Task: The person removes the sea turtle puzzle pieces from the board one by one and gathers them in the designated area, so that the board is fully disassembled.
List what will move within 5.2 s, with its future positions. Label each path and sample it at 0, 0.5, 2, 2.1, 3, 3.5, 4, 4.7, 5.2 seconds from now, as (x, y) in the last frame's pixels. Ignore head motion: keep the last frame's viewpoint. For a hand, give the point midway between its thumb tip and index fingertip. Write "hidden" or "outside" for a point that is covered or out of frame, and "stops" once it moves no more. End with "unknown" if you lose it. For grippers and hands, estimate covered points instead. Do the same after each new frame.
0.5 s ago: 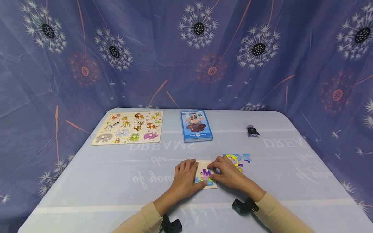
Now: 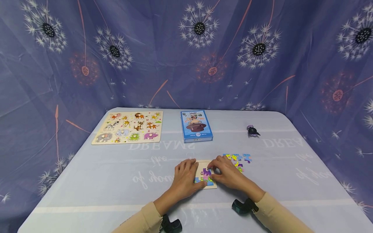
purple and blue puzzle piece: (206, 172) (207, 172) (251, 167) stops
right hand: (210, 175) (209, 174) (256, 169) (256, 169) (247, 169) (208, 177) (195, 183) stops

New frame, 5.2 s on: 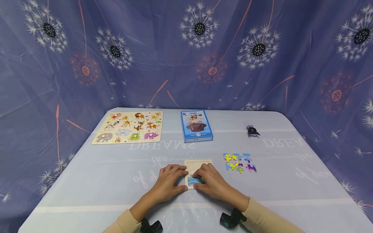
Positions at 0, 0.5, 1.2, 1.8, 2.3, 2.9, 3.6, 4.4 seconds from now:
blue corner puzzle piece: (192, 181) (192, 181) (192, 181) (192, 180) (192, 180) (219, 177) (232, 178) (231, 178)
right hand: (194, 185) (194, 185) (194, 184) (194, 184) (195, 183) (222, 180) (236, 182) (235, 181)

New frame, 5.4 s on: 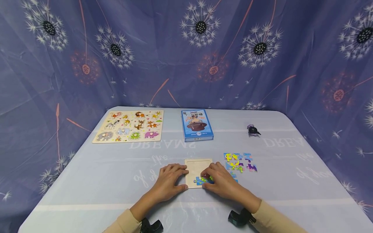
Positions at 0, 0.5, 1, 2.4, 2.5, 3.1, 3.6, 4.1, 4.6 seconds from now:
blue and green edge puzzle piece: (200, 181) (201, 181) (201, 181) (217, 176) (223, 175) (244, 179) stops
right hand: (203, 184) (202, 184) (203, 185) (221, 179) (227, 179) (248, 182) (248, 181) (248, 181) (237, 178)

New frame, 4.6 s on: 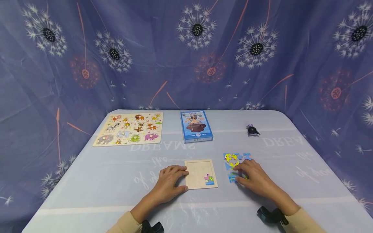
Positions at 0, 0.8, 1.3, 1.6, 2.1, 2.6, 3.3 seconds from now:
right hand: (237, 177) (213, 181) (211, 178) (210, 181) stops

